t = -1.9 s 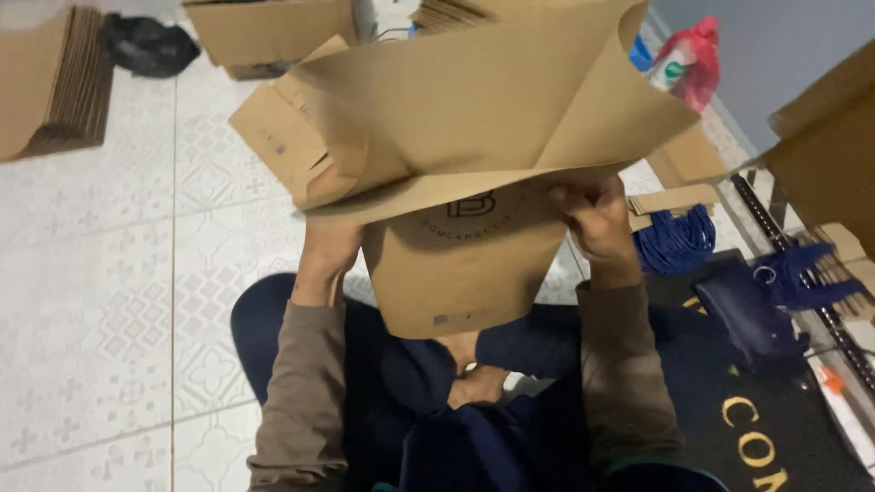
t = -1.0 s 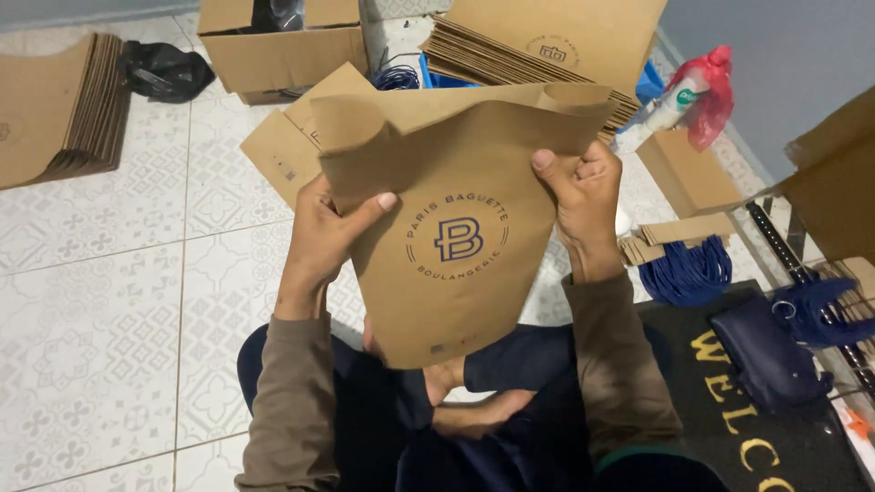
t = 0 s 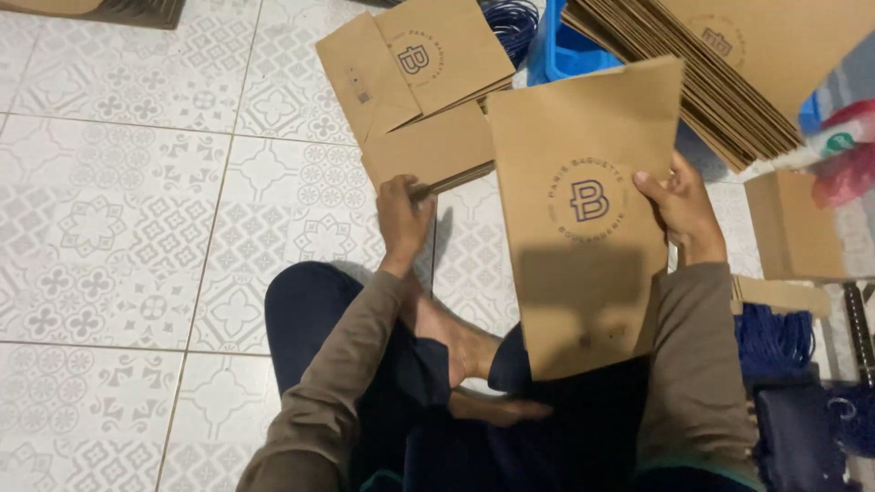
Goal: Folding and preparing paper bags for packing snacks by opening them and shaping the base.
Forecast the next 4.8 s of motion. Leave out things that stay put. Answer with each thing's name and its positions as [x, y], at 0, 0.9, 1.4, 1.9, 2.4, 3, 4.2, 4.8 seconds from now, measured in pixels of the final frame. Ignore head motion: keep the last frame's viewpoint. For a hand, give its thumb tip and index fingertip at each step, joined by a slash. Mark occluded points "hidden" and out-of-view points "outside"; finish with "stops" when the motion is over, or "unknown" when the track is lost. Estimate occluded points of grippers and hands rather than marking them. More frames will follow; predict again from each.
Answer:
brown printed paper bag without handles: [585, 216] [530, 280] [509, 252] stops
stack of paper bags with blue handles: [410, 66] [410, 66] [402, 35] [354, 35] [222, 133] [210, 204] stops
stack of plain cardboard inserts: [431, 150] [433, 153] [433, 153] [433, 153] [433, 153] [432, 158] [353, 97] [329, 87]
left hand: [433, 197]/[416, 173] [370, 204]/[380, 186] [372, 122]/[347, 130] [331, 127]/[307, 127] [257, 241]/[223, 251] [316, 198]/[292, 179] [335, 125]/[294, 135] [411, 181]/[389, 175]
right hand: [631, 172]/[642, 143] [502, 229]/[487, 213] [497, 81]/[516, 86] [433, 57]/[443, 58] [295, 111]/[301, 109] [460, 113]/[467, 92] [400, 91]/[415, 101] [423, 126]/[424, 122]

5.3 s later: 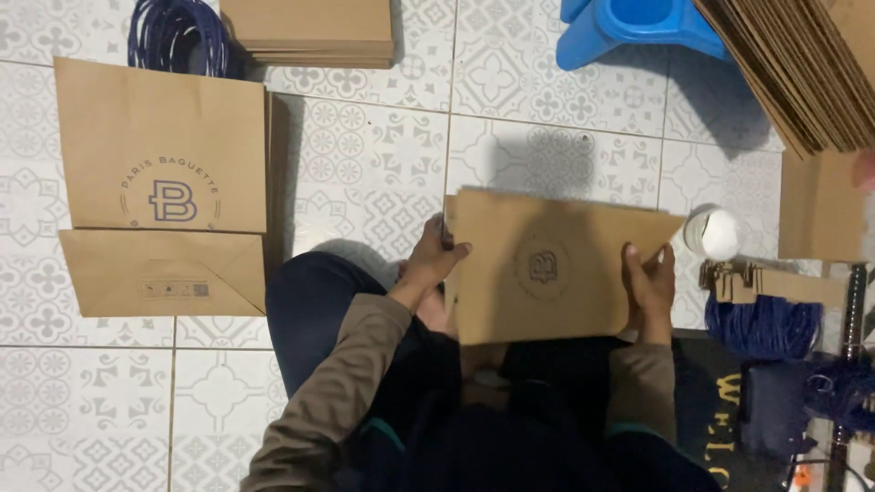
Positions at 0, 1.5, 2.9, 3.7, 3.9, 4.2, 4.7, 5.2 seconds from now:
brown printed paper bag without handles: [558, 269] [467, 209] [485, 195] [487, 193] [487, 196] [488, 194] [492, 197] [495, 199]
left hand: [469, 243]/[434, 211] [366, 145]/[354, 150] [361, 210]/[346, 191] [422, 237]/[422, 193] [420, 244]/[420, 202] [422, 244]/[422, 201] [436, 255]/[456, 227] [444, 259]/[474, 244]
right hand: [623, 246]/[669, 244] [436, 167]/[449, 136] [425, 257]/[406, 240] [424, 257]/[409, 238] [464, 268]/[453, 247] [514, 279]/[501, 266] [515, 278]/[505, 260] [518, 278]/[508, 260]

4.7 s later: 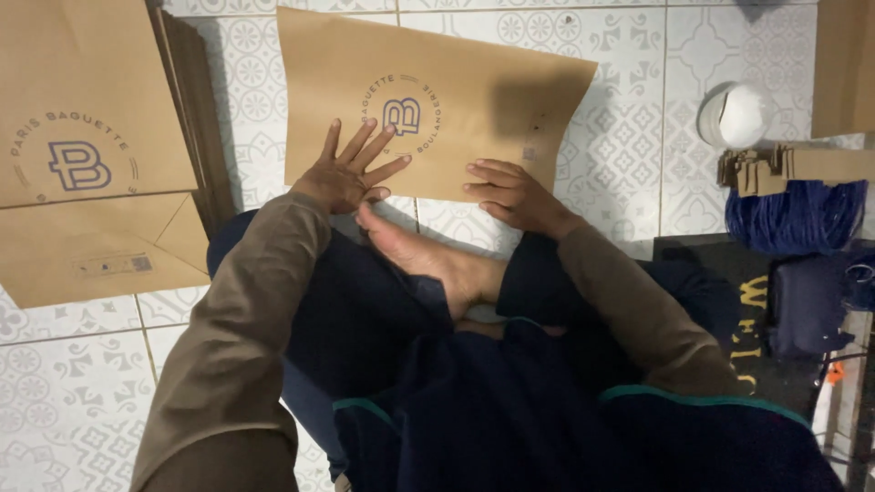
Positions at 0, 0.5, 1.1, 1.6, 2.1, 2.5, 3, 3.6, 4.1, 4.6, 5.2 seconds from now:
brown printed paper bag without handles: [431, 113] [430, 114] [425, 118] [427, 115] [423, 116] [418, 123] [423, 118] [415, 118] [421, 121] [620, 188] [615, 111]
left hand: [389, 195]/[407, 160] [395, 198]/[426, 176] [398, 209]/[424, 178] [402, 153]/[400, 102] [399, 150]/[396, 97] [442, 140]/[436, 88] [338, 80]/[312, 42] [335, 82]/[321, 40] [344, 112]/[309, 83] [644, 323]/[738, 145] [516, 236]/[505, 173]
right hand: [478, 207]/[464, 189] [480, 206]/[466, 188] [459, 202]/[447, 169] [416, 145]/[405, 111] [423, 90]/[425, 46] [511, 100]/[524, 56] [498, 103]/[513, 58] [522, 137]/[546, 106] [537, 178]/[554, 170] [649, 209]/[691, 196] [620, 217]/[638, 30]

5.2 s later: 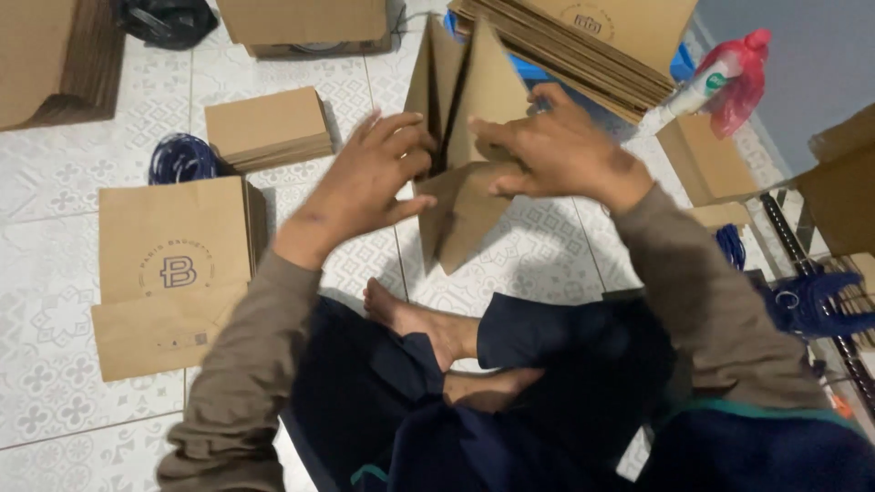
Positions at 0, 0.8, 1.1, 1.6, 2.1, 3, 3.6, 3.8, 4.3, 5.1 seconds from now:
brown printed paper bag without handles: [462, 144] [451, 148] [445, 143] [461, 137] [470, 134] [482, 135] [484, 136] [492, 145] [509, 187] [527, 205]
left hand: [437, 206]/[424, 174] [434, 224]/[431, 176] [427, 234]/[434, 187] [417, 208]/[441, 197] [441, 211]/[440, 202] [476, 230]/[476, 232] [466, 219]/[473, 206] [434, 177]/[415, 149] [446, 172]/[453, 167] [468, 184]/[477, 168]
right hand: [490, 197]/[462, 117] [485, 170]/[483, 142] [463, 231]/[461, 162] [474, 217]/[469, 199] [452, 216]/[463, 213] [496, 202]/[507, 194] [515, 180]/[526, 174] [526, 194]/[532, 196] [468, 143]/[459, 116] [491, 173]/[486, 147]

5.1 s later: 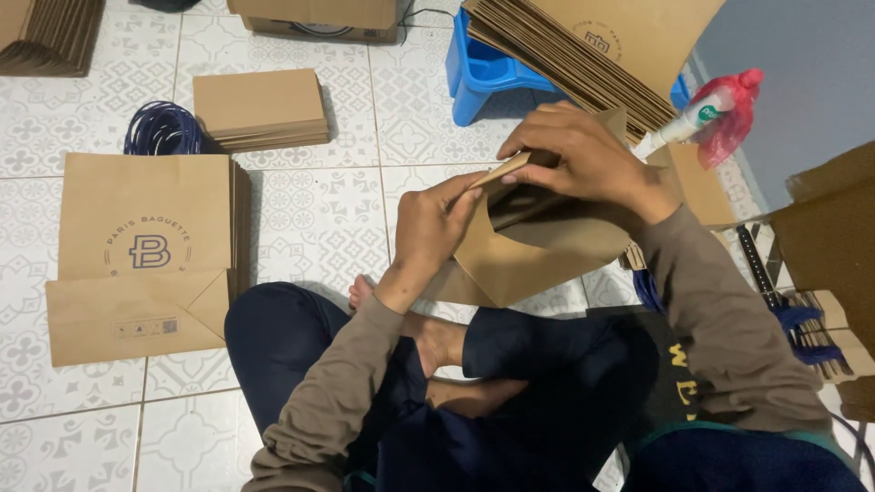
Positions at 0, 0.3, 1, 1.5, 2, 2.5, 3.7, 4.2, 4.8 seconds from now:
brown printed paper bag without handles: [536, 219] [541, 222] [537, 237] [528, 222] [518, 193] [526, 173] [536, 182] [536, 165] [539, 159]
left hand: [477, 191]/[488, 176] [476, 197]/[488, 182] [489, 205]/[500, 193] [463, 193]/[473, 184] [420, 160]/[426, 149] [522, 238]/[492, 188] [487, 206]/[469, 193] [488, 230]/[506, 196] [485, 216]/[496, 196]
right hand: [503, 183]/[501, 156] [503, 194]/[501, 167] [506, 191]/[506, 186] [504, 163]/[508, 165] [526, 123]/[528, 123] [555, 118]/[554, 57] [581, 242]/[522, 192] [542, 233]/[532, 206] [523, 233]/[523, 193]

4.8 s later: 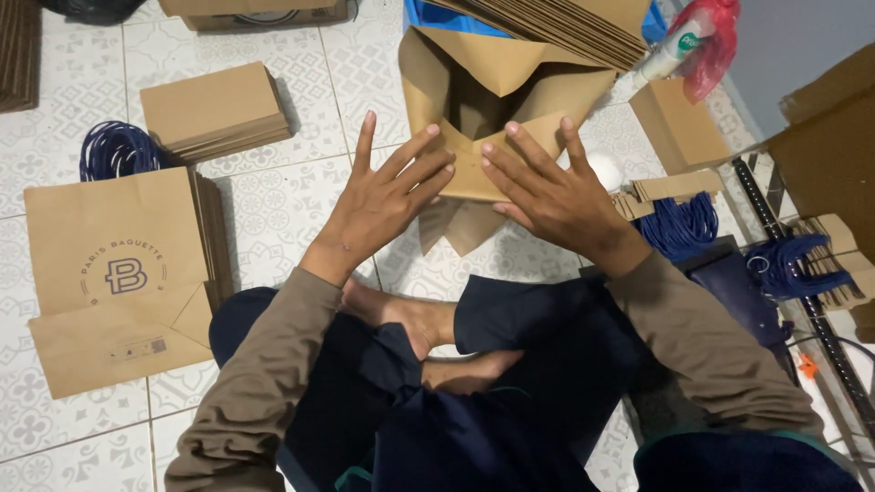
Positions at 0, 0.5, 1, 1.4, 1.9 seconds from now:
brown printed paper bag without handles: [489, 123] [487, 126] [482, 119] [466, 125] [463, 119]
left hand: [444, 192]/[452, 170] [446, 197]/[437, 197] [423, 190]/[415, 194] [463, 219]/[470, 214] [487, 229]/[478, 203]
right hand: [486, 205]/[478, 163] [463, 210]/[465, 181] [504, 209]/[504, 195] [516, 173]/[503, 162] [503, 184]/[516, 174]

